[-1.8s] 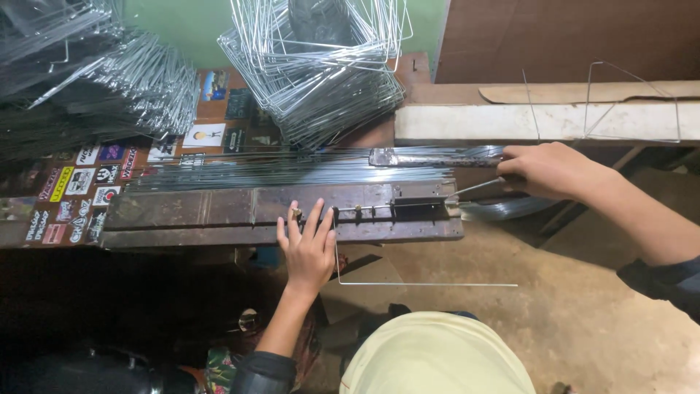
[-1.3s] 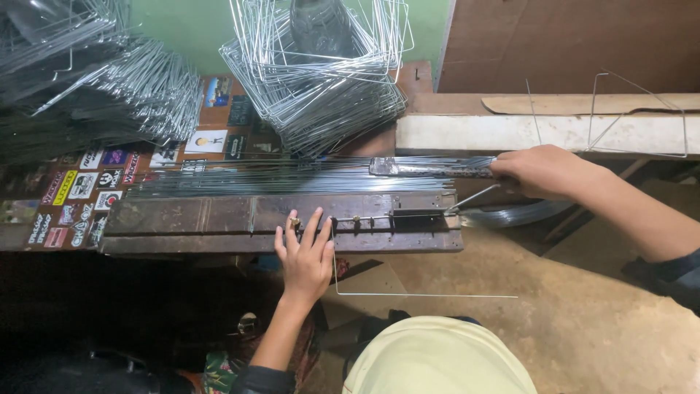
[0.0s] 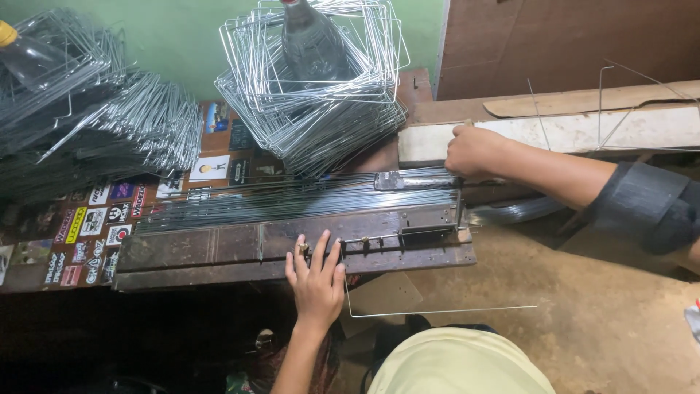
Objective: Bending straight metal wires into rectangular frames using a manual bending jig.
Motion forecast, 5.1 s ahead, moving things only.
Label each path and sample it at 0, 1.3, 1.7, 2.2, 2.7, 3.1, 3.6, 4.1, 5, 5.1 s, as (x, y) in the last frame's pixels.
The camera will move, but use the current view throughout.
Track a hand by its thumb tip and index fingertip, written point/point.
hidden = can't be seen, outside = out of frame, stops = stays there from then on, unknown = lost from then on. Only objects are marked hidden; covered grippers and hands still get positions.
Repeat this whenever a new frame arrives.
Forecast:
bent metal wire: (349, 299) (349, 298) (348, 297) (346, 295) (345, 292) (344, 290) stops
metal wire-bending hand tool: (459, 192) (474, 201) (485, 203) (495, 211) (496, 222) (495, 228) (493, 238) (495, 232) (481, 310) (486, 306)
right hand: (467, 170)/(472, 169) (496, 186)/(493, 180) (508, 193)/(515, 191) (515, 216)/(527, 209) (523, 235)/(538, 237) (520, 249)/(533, 254) (515, 268)/(527, 268) (511, 244)/(521, 249) (478, 326)/(478, 322) (484, 321)/(494, 320)

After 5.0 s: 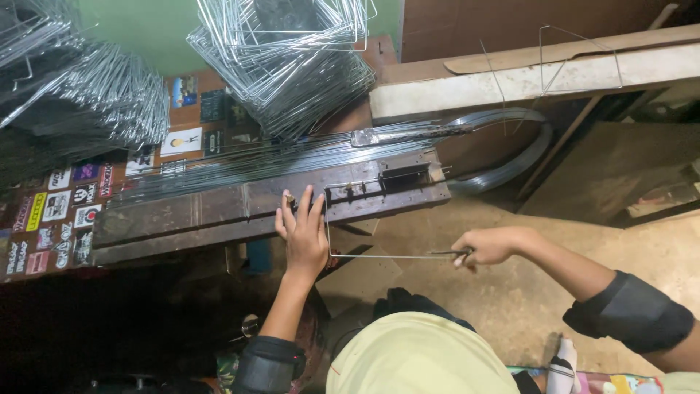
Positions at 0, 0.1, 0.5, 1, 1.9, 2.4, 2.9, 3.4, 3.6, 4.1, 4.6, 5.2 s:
bent metal wire: (330, 243) (331, 242) (352, 197) (349, 165) (332, 241) (334, 244) (331, 241) (331, 244) (333, 245) (338, 246) stops
metal wire-bending hand tool: (459, 253) (464, 246) (485, 195) (500, 171) (457, 177) (455, 175) (451, 171) (451, 172) (451, 171) (450, 172) (454, 173) (469, 165)
left hand: (321, 219)/(322, 197) (323, 221)/(324, 199) (322, 199)/(328, 189) (311, 186)/(318, 173) (330, 228)/(322, 195) (333, 230)/(326, 199) (327, 231)/(319, 206) (322, 221)/(323, 198) (328, 231)/(325, 199) (336, 237)/(328, 197) stops
right hand: (458, 266)/(458, 265) (463, 258)/(472, 258) (502, 191)/(489, 186) (497, 145)/(499, 145) (458, 172)/(463, 172) (458, 170)/(463, 170) (459, 170)/(463, 168) (456, 172)/(464, 168) (455, 174)/(461, 166) (450, 173)/(458, 167) (453, 174)/(454, 164) (474, 175)/(487, 167)

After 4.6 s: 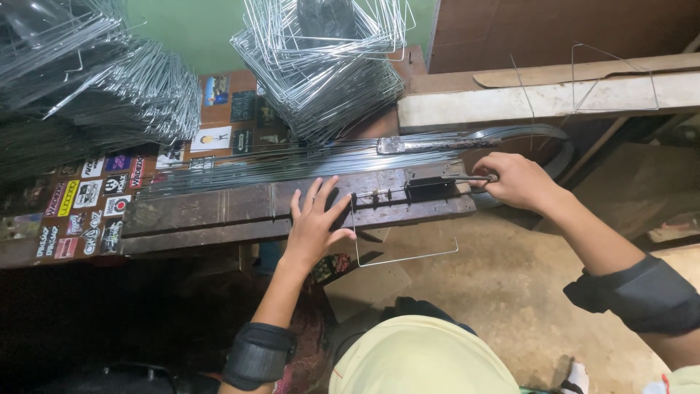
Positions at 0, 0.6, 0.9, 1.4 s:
metal wire-bending hand tool: (477, 181) (492, 174) (487, 178) (490, 168)
right hand: (476, 181)/(477, 171) (497, 183)/(509, 177) (493, 186)/(487, 178) (501, 173)/(488, 162)

